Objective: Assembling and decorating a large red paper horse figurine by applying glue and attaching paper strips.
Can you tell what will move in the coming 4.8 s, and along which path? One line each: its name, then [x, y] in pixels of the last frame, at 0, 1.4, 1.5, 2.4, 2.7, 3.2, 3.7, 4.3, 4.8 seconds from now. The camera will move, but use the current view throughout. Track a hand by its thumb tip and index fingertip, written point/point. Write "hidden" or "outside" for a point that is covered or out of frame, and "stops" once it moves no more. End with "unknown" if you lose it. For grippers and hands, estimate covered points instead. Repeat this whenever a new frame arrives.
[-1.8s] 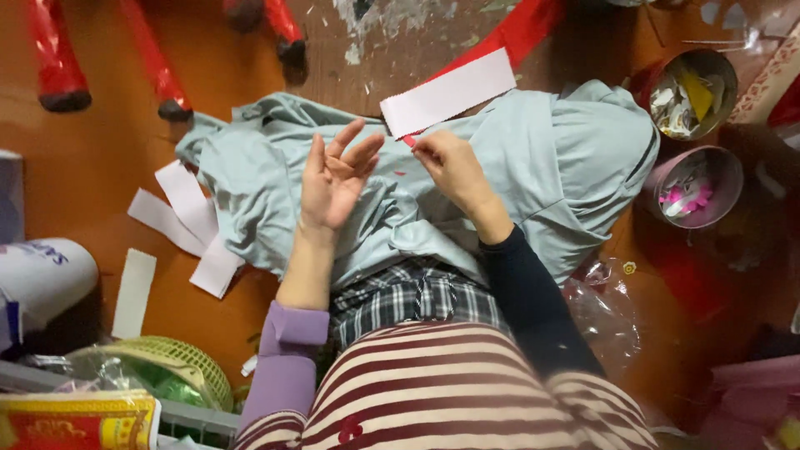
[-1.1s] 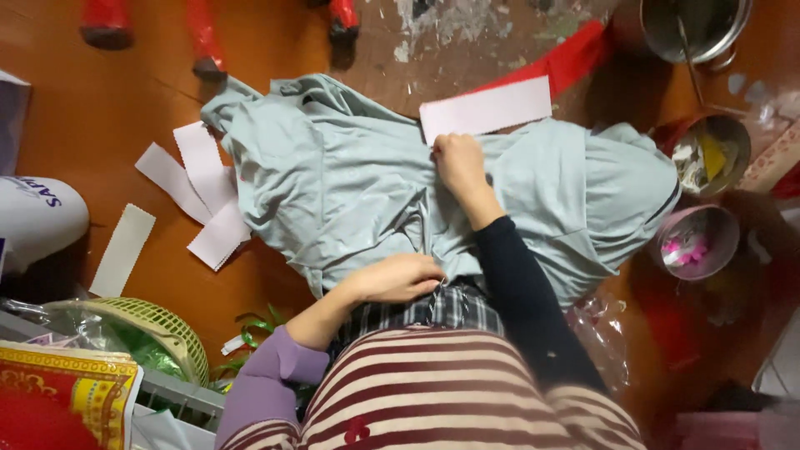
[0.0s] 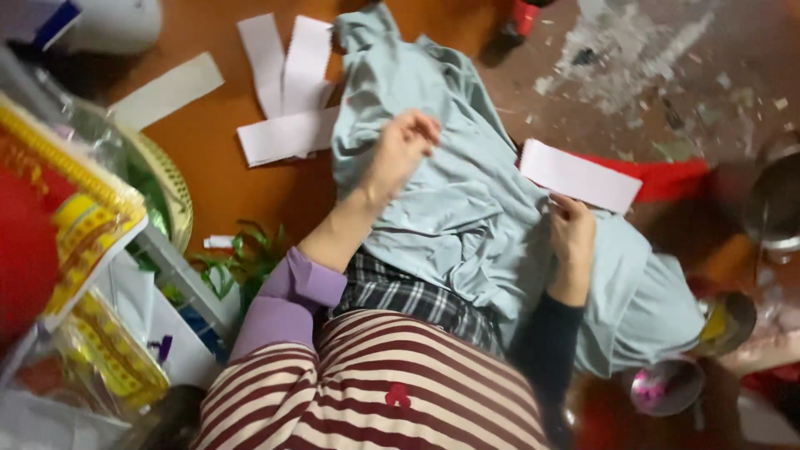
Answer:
stack of long red-and-white paper strips: [580, 176] [564, 158] [558, 157] [564, 171] [565, 146] [500, 101] [285, 59] [272, 79] [292, 121]
short red paper strip with white back: [669, 179] [669, 179] [669, 179] [669, 179] [669, 179] [664, 166] [658, 168] [638, 173] [557, 149]
left hand: [431, 140]/[437, 134] [512, 129]/[520, 101] [501, 138]/[513, 100] [521, 156]/[537, 134] [523, 154]/[543, 117] [448, 85]/[463, 54] [245, 94]/[222, 40] [260, 91]/[239, 53] [431, 130]/[437, 85]
right hand: [556, 204]/[556, 198] [638, 416]/[638, 415] [589, 403]/[590, 401] [608, 181]/[614, 172] [569, 160]/[572, 143] [567, 145]/[596, 134] [593, 169]/[592, 169] [605, 184]/[613, 182] [559, 190]/[559, 180]

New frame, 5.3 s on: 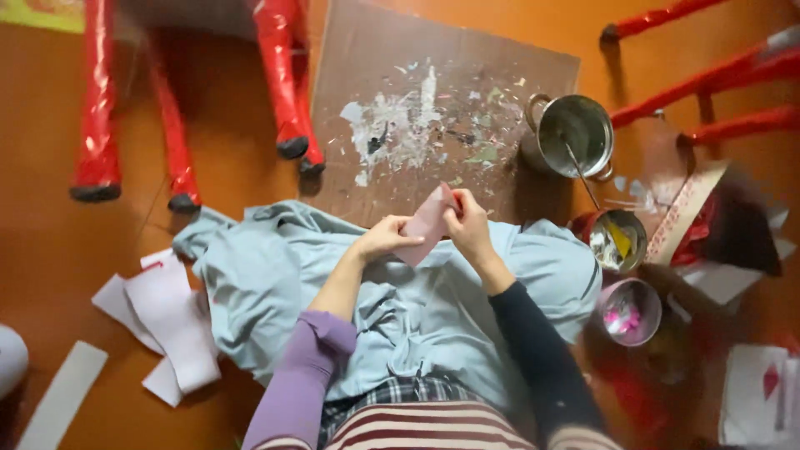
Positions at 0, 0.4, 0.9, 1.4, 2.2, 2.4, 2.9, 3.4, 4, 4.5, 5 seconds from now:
short red paper strip with white back: [428, 225] [404, 186] [405, 182] [398, 178] [397, 175] [398, 176] [398, 178] [396, 177] [399, 177] [403, 176] [398, 180]
thin glue brush stick: [580, 172] [601, 143] [560, 154] [503, 184] [411, 231] [429, 231] [427, 205] [413, 168] [431, 166] [414, 239] [422, 174]
left hand: [422, 240]/[426, 231] [403, 201]/[407, 193] [400, 197]/[402, 193] [395, 194]/[395, 190] [391, 194]/[401, 192] stops
right hand: [451, 204]/[451, 195] [581, 157]/[584, 151] [547, 185]/[549, 171] [489, 203]/[485, 187] [441, 265]/[434, 249] [453, 271]/[446, 254] [453, 242]/[446, 222] [434, 209]/[428, 184] [453, 216]/[443, 188] [446, 276]/[438, 259] [444, 213]/[433, 197]

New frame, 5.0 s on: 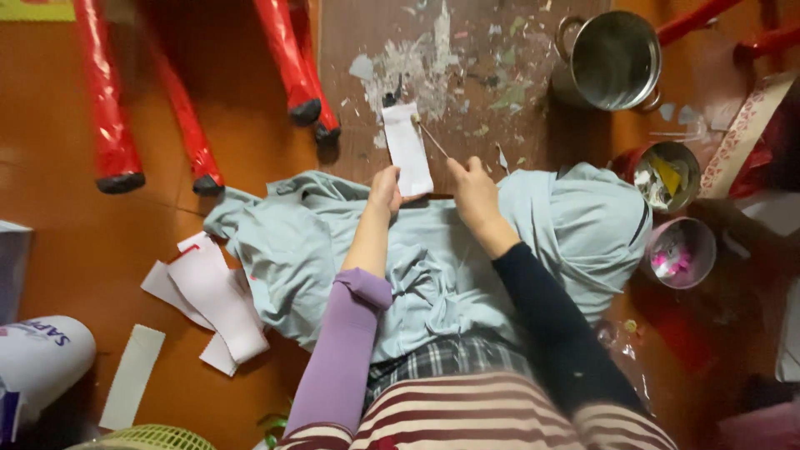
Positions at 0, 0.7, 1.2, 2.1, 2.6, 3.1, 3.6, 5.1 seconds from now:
red paper horse figurine: [175, 69] [175, 69] [175, 69] outside outside [437, 8] [453, 4] [463, 14]
short red paper strip with white back: [408, 149] [421, 154] [422, 191] [428, 209] [434, 276] [451, 127] [460, 86] [468, 101]
thin glue brush stick: [434, 140] [549, 143] [643, 145] stops
left hand: [401, 167]/[413, 162] [413, 166]/[427, 163] [386, 128]/[361, 104] [295, 68]/[235, 5] [416, 197]/[380, 148] [413, 206]/[374, 157] [445, 95]/[442, 34] [439, 97]/[342, 17]
right hand: [460, 181]/[448, 164] [606, 130]/[618, 97] [462, 195]/[459, 189] [456, 216]/[452, 212] [481, 254]/[476, 249] [497, 67]/[500, 61] [489, 6]/[504, 5] [514, 120]/[541, 72]

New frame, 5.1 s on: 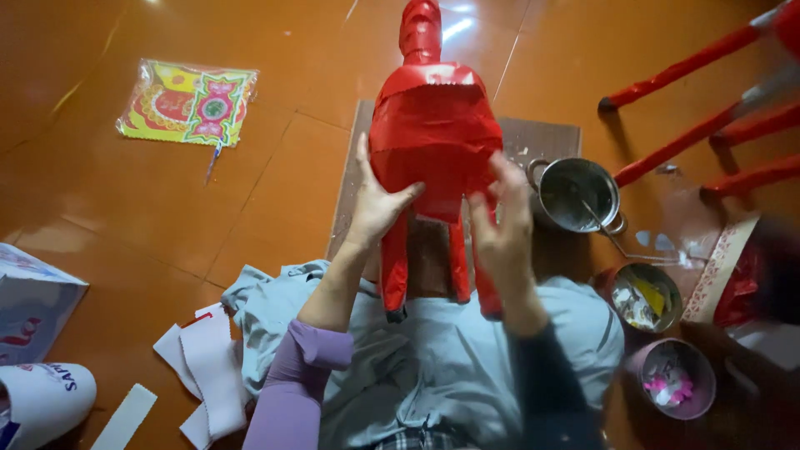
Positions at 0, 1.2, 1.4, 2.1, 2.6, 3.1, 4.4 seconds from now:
red paper horse figurine: [434, 131] [449, 129] [425, 100] [406, 93] [417, 102] [408, 112] [396, 125]
left hand: [423, 184]/[357, 132] [423, 187]/[394, 150] [400, 168]/[390, 147] [383, 171]/[383, 159] [395, 175]/[385, 157] [398, 164]/[335, 140] [399, 254]/[399, 237]
right hand: [469, 196]/[484, 165] [442, 169]/[445, 160] [435, 154]/[436, 141] [421, 129]/[420, 118] [417, 148]/[422, 142] [427, 154]/[412, 168] [411, 277]/[386, 260]

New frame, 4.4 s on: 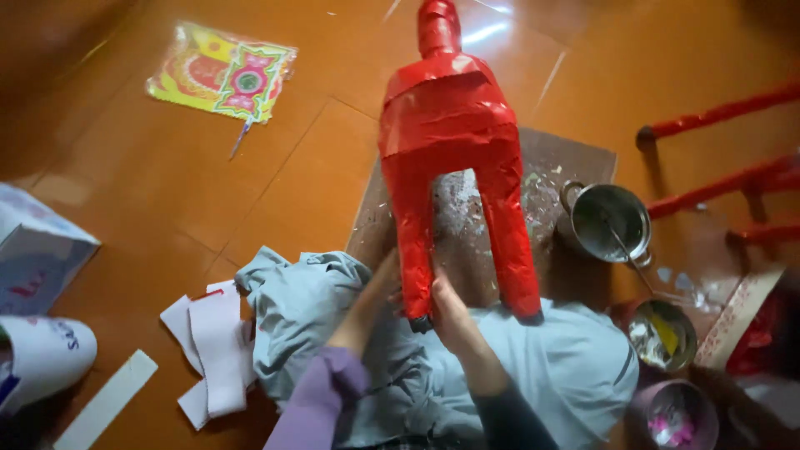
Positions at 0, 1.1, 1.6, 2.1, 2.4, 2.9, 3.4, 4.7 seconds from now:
red paper horse figurine: [448, 122] [560, 144] [578, 164] [521, 157] [528, 163] [538, 159] [540, 160] [527, 149]
left hand: [427, 251]/[428, 234] [396, 224]/[400, 215] [401, 211]/[411, 214] [402, 225]/[400, 209] [406, 227]/[403, 214] [419, 228]/[409, 211] [429, 142]/[428, 119] [414, 148]/[420, 127]
right hand: [443, 277]/[417, 256] [509, 254]/[513, 253] [518, 258]/[525, 253] [527, 248]/[523, 236] [517, 251]/[522, 243] [517, 247]/[530, 234] [516, 247]/[528, 246] [543, 250]/[552, 233]

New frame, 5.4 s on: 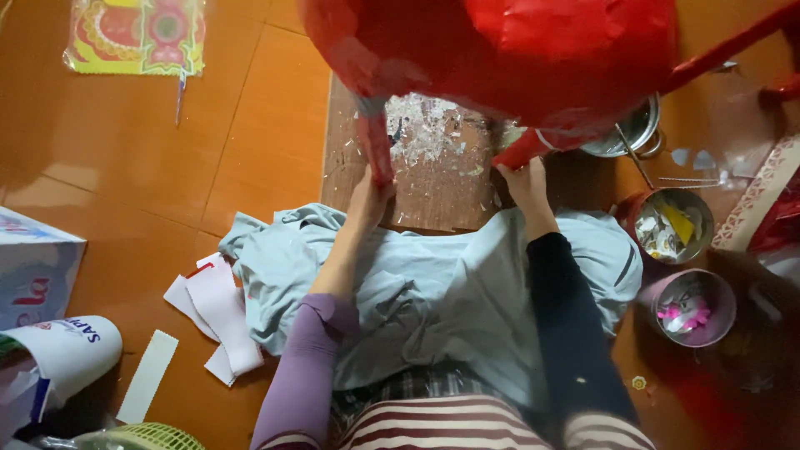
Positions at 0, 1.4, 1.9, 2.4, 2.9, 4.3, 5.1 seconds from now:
red paper horse figurine: [494, 56] [518, 24] [508, 9] stops
left hand: [392, 182]/[380, 166] [381, 188]/[358, 156] [339, 229]/[322, 217] [283, 259]/[261, 251] [238, 345]/[234, 336] [150, 383]/[154, 386] [187, 309]/[182, 301]
right hand: [498, 164]/[508, 153] [469, 194]/[500, 171] [449, 227]/[464, 194] [459, 219]/[468, 188] [328, 427]/[300, 419] [346, 290]/[343, 284] [293, 309]/[289, 294]

